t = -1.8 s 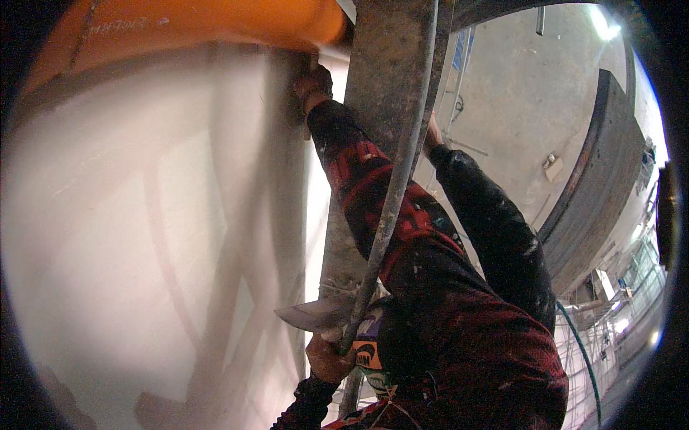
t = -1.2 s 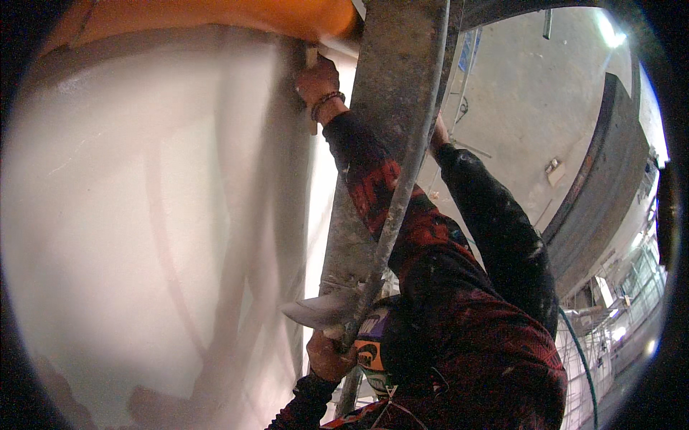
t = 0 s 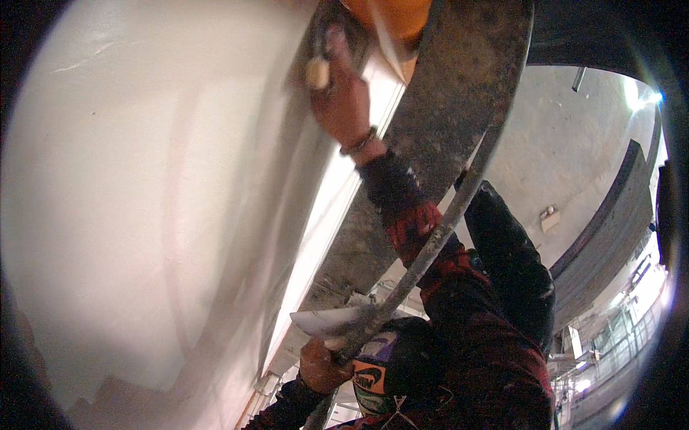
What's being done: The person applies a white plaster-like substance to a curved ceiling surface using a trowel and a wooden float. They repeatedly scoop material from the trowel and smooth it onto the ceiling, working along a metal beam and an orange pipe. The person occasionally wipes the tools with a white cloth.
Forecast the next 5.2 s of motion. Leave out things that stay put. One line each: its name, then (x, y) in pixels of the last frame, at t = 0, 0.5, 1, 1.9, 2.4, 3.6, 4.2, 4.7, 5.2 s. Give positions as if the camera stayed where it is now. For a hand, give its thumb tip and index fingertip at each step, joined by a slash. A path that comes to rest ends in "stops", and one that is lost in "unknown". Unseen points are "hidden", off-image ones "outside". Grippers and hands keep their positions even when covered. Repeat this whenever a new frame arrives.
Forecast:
wide triangular metal putty knife: (329, 324) (324, 327) (320, 315) (326, 299) (298, 297) (400, 407) (311, 337) (302, 310) (310, 309)
rectangular scraper with wooden grip: (318, 56) (357, 99) (358, 93) (337, 52) (330, 188) (486, 385) (350, 191) (328, 137) (332, 121)
left hand: (353, 361)/(349, 340) (348, 363)/(340, 343) (346, 353)/(335, 334) (353, 343)/(336, 320) (340, 335)/(300, 313) (360, 420)/(362, 389) (321, 367)/(304, 358) (307, 345)/(298, 333) (312, 348)/(307, 340)
right hand: (321, 89)/(332, 39) (346, 106)/(353, 85) (354, 83)/(357, 84) (328, 64)/(338, 55) (341, 199)/(344, 186) (476, 391)/(482, 388) (394, 194)/(383, 180) (338, 149)/(339, 138) (344, 125)/(344, 113)

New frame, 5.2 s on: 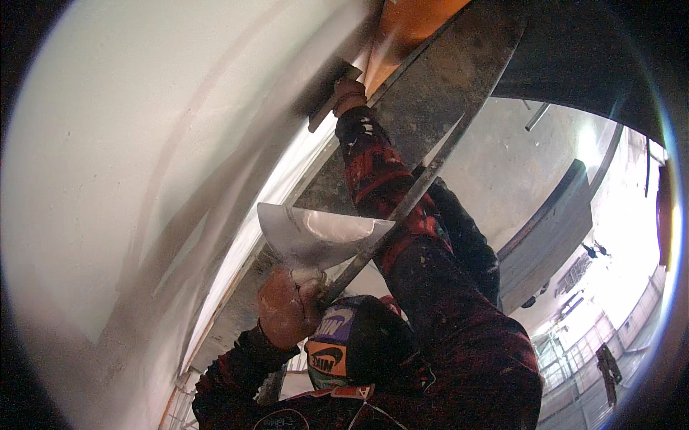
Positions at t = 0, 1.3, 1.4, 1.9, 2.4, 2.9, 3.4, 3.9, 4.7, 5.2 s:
wide triangular metal putty knife: (315, 239) (311, 229) (297, 233) (251, 271) (359, 271) (341, 253) (337, 267) (330, 274) (331, 287) (336, 269)
rectangular scraper with wooden grip: (331, 95) (347, 130) (359, 153) (459, 226) (433, 296) (401, 203) (332, 130) (315, 104) (311, 116) (308, 111)
left hand: (315, 283)/(304, 278) (313, 275)/(295, 264) (305, 275)/(285, 255) (298, 281)/(265, 270) (315, 272)/(316, 273) (341, 291)/(310, 273) (336, 303)/(305, 280) (325, 307)/(300, 282) (324, 314)/(304, 288) (331, 300)/(305, 276)
right hand: (340, 101)/(342, 91) (356, 127)/(358, 127) (392, 158)/(392, 152) (491, 228)/(485, 222) (499, 276)/(481, 265) (430, 206)/(425, 195) (331, 119)/(335, 119) (318, 107)/(321, 100) (313, 103)/(319, 92) (305, 114)/(307, 98)

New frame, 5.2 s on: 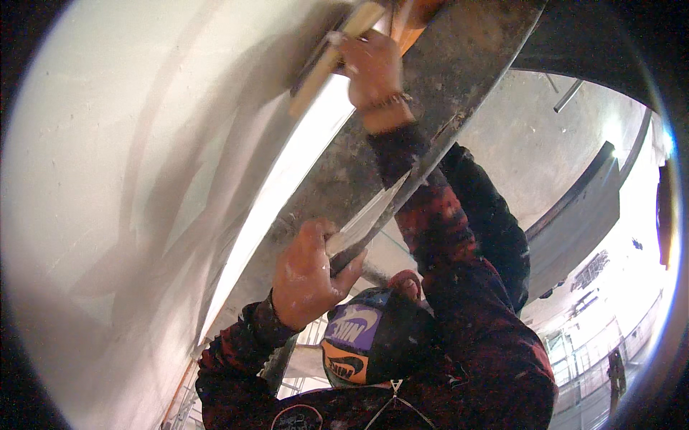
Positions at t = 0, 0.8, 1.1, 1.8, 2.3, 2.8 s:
wide triangular metal putty knife: (364, 223) (350, 245) (359, 242) (380, 211) (415, 224) (385, 213)
rectangular scraper with wooden grip: (332, 56) (334, 77) (340, 74) (325, 110) (332, 119) (281, 140)
left hand: (357, 260)/(329, 230) (351, 282)/(327, 251) (358, 277)/(335, 246) (368, 253)/(335, 221) (370, 263)/(343, 233) (371, 259)/(346, 227)
right hand: (329, 58)/(331, 43) (334, 71)/(338, 64) (347, 66)/(349, 55) (353, 110)/(352, 95) (314, 122)/(316, 122) (287, 120)/(290, 121)

